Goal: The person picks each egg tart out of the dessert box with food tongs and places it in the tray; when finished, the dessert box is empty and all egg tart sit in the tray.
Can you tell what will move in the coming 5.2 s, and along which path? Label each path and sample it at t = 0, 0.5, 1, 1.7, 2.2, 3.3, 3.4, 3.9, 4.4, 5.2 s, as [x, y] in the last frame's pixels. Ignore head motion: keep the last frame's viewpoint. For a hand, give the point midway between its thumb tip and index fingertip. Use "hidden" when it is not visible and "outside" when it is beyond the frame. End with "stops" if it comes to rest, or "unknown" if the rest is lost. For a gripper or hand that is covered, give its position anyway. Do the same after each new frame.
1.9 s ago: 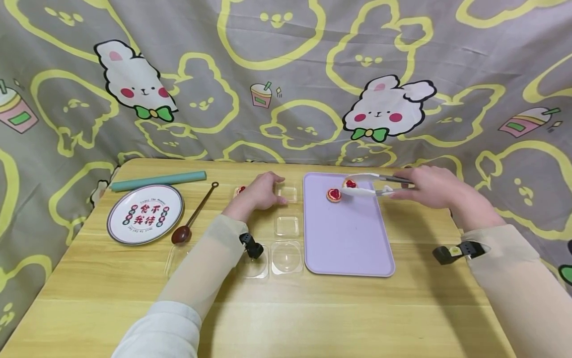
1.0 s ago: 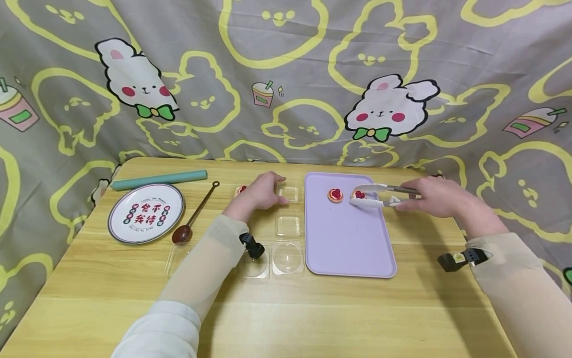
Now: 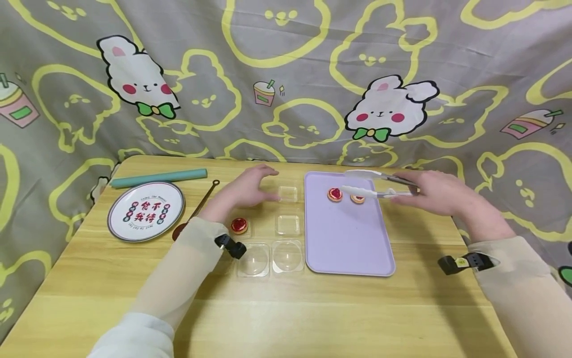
white and metal food tongs: [379, 185] [358, 190] [345, 196] [321, 203] [301, 201] [262, 213] [262, 213] [264, 213] [280, 206] [332, 201]
egg tart with red topping: [239, 226] [239, 226] [239, 226] [239, 226] [239, 226] [239, 226] [239, 226] [239, 222] [250, 212] [303, 202]
left hand: [279, 184] [249, 199] [231, 215] [235, 223] stops
right hand: [393, 188] [373, 194] [354, 199] [328, 204] [307, 202] [274, 217] [273, 217] [276, 217] [288, 209] [344, 204]

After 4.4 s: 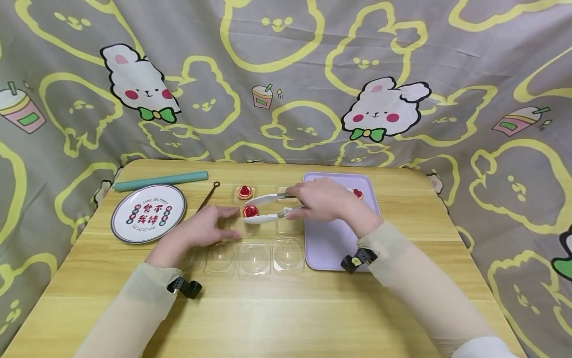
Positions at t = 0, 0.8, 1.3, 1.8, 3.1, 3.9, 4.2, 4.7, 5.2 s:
white and metal food tongs: [279, 206] [330, 200] [353, 205] [362, 211] [354, 199] [307, 186] [295, 184] [277, 183] [269, 184]
egg tart with red topping: [250, 212] [301, 201] [326, 205] [334, 211] stops
left hand: [239, 222] [238, 222] [239, 222] [239, 222] [237, 200] [242, 190] stops
right hand: [287, 208] [341, 203] [366, 210] [375, 215] [363, 201] [315, 188] [301, 184] [283, 184] [275, 186]

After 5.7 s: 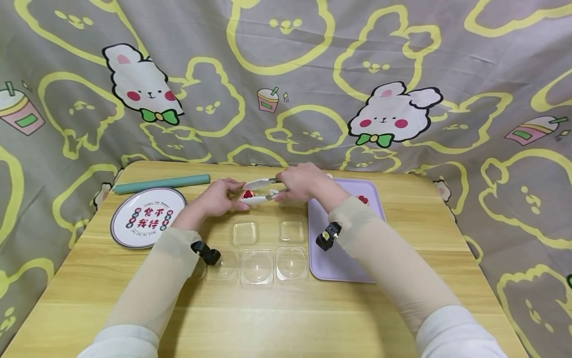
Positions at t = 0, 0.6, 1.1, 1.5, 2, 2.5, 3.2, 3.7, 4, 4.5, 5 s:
white and metal food tongs: [270, 189] [273, 188] [289, 186] [313, 188] [342, 200] [376, 211] [395, 223] [396, 225] [398, 222] [411, 209] [426, 213]
egg tart with red topping: [248, 196] [250, 194] [264, 191] [284, 189] [312, 200] [344, 210] [363, 222] stops
right hand: [278, 193] [280, 189] [299, 189] [324, 189] [358, 204] [392, 220] [409, 233] [409, 233] [411, 231] [425, 219] [435, 227]

